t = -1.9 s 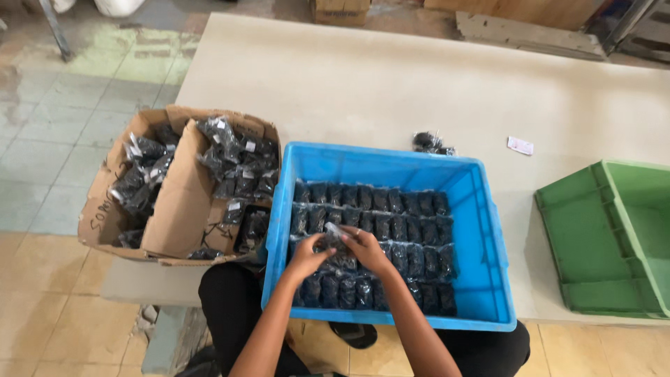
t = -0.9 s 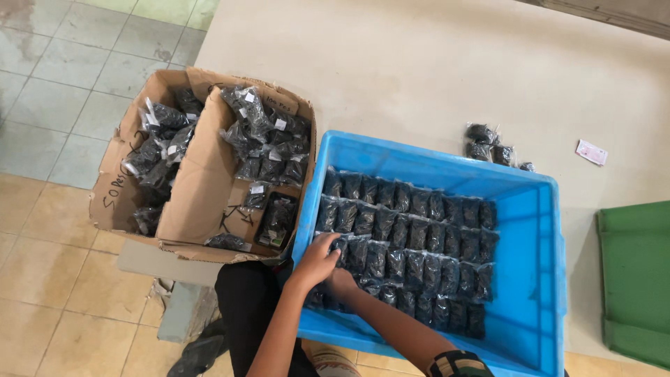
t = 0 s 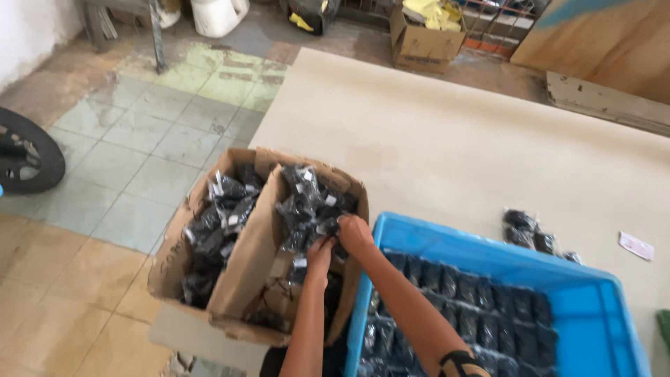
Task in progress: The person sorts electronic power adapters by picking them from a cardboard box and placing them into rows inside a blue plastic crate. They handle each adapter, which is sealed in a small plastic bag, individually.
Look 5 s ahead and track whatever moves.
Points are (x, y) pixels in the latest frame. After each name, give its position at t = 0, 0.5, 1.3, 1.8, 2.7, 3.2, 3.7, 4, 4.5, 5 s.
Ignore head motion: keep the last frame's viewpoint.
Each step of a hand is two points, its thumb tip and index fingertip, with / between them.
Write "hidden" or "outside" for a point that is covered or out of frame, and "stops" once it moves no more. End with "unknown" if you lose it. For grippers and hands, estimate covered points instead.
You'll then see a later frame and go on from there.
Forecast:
black adapter in clear plastic bag: (330, 229) (326, 232) (398, 304) outside (447, 370) (430, 358) (436, 356) (435, 352) (438, 362) (443, 367)
left hand: (333, 236)/(332, 233) (337, 239)/(322, 229) (379, 292)/(380, 292) (452, 358)/(442, 370) (419, 340)/(431, 344) (413, 331)/(410, 331) (410, 327)/(412, 329) (415, 324)/(414, 324) (421, 332)/(421, 331) (431, 340)/(426, 331)
right hand: (340, 221)/(342, 225) (333, 220)/(335, 220) (388, 321)/(411, 303) (454, 367)/(452, 364) outside/(451, 361) (450, 370)/(451, 372) (465, 359)/(459, 358) (453, 368)/(447, 372) (467, 376)/(456, 352) (467, 368)/(459, 367)

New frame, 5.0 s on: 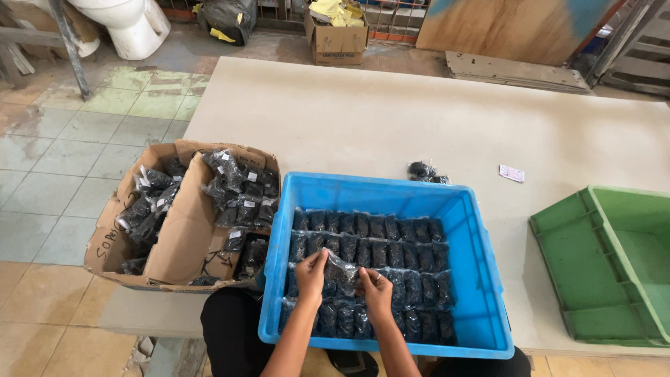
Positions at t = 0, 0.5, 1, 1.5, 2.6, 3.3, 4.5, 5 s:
black adapter in clear plastic bag: (342, 272) (337, 264) (338, 272) (340, 275) (337, 274) (332, 268) (329, 277) (327, 289)
left hand: (326, 252)/(326, 249) (317, 241)/(322, 242) (341, 252)/(341, 250) (347, 274)/(343, 276) (341, 277)/(339, 276) (336, 270)/(331, 274) (334, 295)/(326, 277) (329, 295)/(324, 294)
right hand: (362, 270)/(358, 272) (347, 284)/(354, 268) (345, 290)/(352, 260) (342, 282)/(341, 284) (338, 272)/(339, 271) (335, 286)/(336, 269) (330, 277)/(336, 268) (326, 294)/(328, 292)

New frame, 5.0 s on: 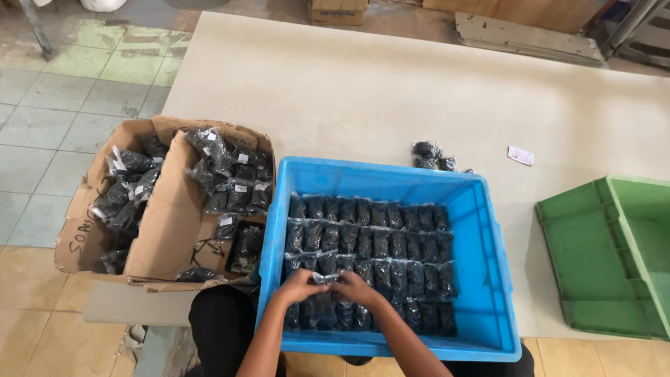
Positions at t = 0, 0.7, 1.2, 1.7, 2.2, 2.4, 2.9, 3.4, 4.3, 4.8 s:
black adapter in clear plastic bag: (326, 283) (315, 297) (315, 293) hidden hidden hidden hidden hidden hidden hidden
black adapter in clear plastic bag: (215, 149) (215, 149) (215, 149) (215, 149) (216, 156) (214, 154) (229, 167) (327, 245) (343, 273) (346, 275)
left hand: (329, 291)/(323, 288) (303, 295)/(302, 291) (303, 289)/(307, 288) (307, 251)/(316, 241) (216, 169)/(206, 159) (221, 181)/(211, 161) (233, 196)/(212, 168) (308, 236)/(315, 239) (340, 267)/(340, 266) (346, 263)/(347, 266)
right hand: (324, 287)/(327, 283) (315, 302)/(316, 291) (319, 298)/(322, 297) (315, 255)/(311, 247) (214, 160)/(227, 153) (214, 164)/(230, 139) (227, 178)/(235, 158) (326, 270)/(334, 241) (347, 264)/(350, 269) (353, 263)/(349, 266)

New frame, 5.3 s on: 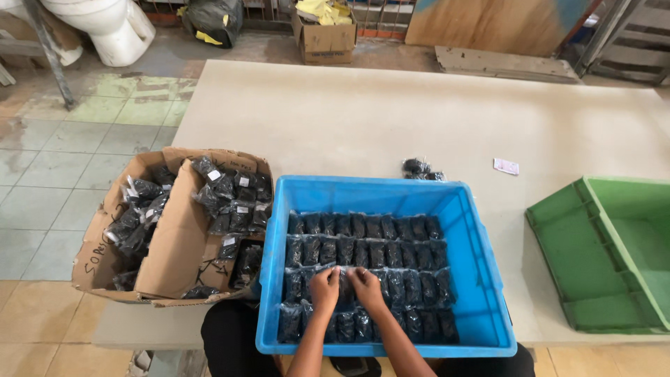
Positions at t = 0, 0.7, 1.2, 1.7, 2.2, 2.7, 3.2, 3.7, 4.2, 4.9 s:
black adapter in clear plastic bag: (344, 284) (334, 271) (337, 267) (337, 263) (326, 276) (343, 281) (347, 279) (341, 281) (342, 281) (340, 253)
left hand: (338, 266)/(340, 274) (329, 255)/(329, 258) (342, 265)/(339, 272) (347, 277)/(337, 261) (334, 269)/(327, 267) (364, 289)/(336, 273) (362, 293)/(347, 280) (347, 283)/(343, 283) (342, 282)/(338, 284) (343, 242)/(337, 248)
right hand: (348, 272)/(350, 279) (335, 294)/(338, 275) (341, 294)/(346, 273) (341, 295)/(344, 279) (341, 308)/(337, 290) (350, 273)/(349, 273) (357, 267)/(354, 273) (344, 287)/(343, 278) (342, 289)/(342, 273) (335, 273)/(346, 244)

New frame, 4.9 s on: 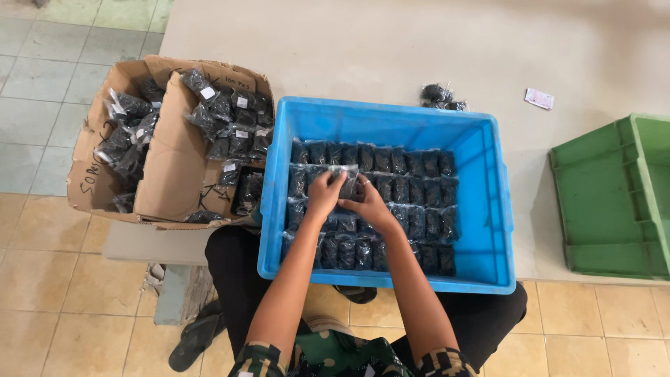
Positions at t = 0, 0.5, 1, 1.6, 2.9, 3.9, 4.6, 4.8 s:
black adapter in clear plastic bag: (344, 183) (349, 183) (350, 198) (346, 200) (331, 239) (334, 244) (334, 240) (335, 251)
left hand: (348, 172)/(341, 178) (349, 211)/(339, 190) (346, 221)/(339, 200) (348, 223)/(340, 207) (327, 240)/(326, 228) (328, 240)/(326, 234) (322, 241)/(320, 225) (319, 202)/(314, 187)
right hand: (339, 204)/(352, 174) (344, 196)/(353, 172) (344, 224)/(349, 188) (343, 192)/(346, 190) (340, 246)/(338, 239) (333, 260)/(328, 234) (329, 253)/(332, 235) (328, 209)/(332, 206)

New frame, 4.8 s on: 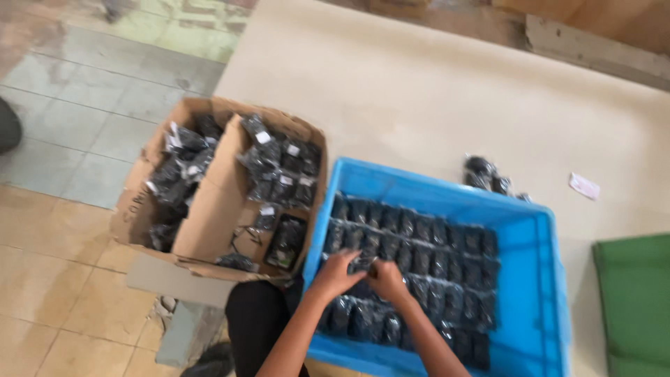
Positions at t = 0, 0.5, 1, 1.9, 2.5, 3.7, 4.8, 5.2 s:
black adapter in clear plastic bag: hidden (297, 189) (296, 197) (351, 228) (412, 288) (396, 293) (393, 299) (392, 297)
left hand: (365, 274)/(360, 254) (297, 197)/(291, 190) (298, 204)/(295, 203) (353, 239)/(349, 218) (416, 290)/(412, 273) (403, 286)/(398, 286) (400, 296)/(394, 287) (398, 293)/(392, 284)
right hand: (366, 275)/(371, 272) (297, 182)/(299, 180) (299, 185)/(302, 167) (366, 212)/(361, 210) (423, 279)/(419, 276) (396, 298)/(399, 294) (399, 313)/(406, 293) (398, 305)/(401, 291)

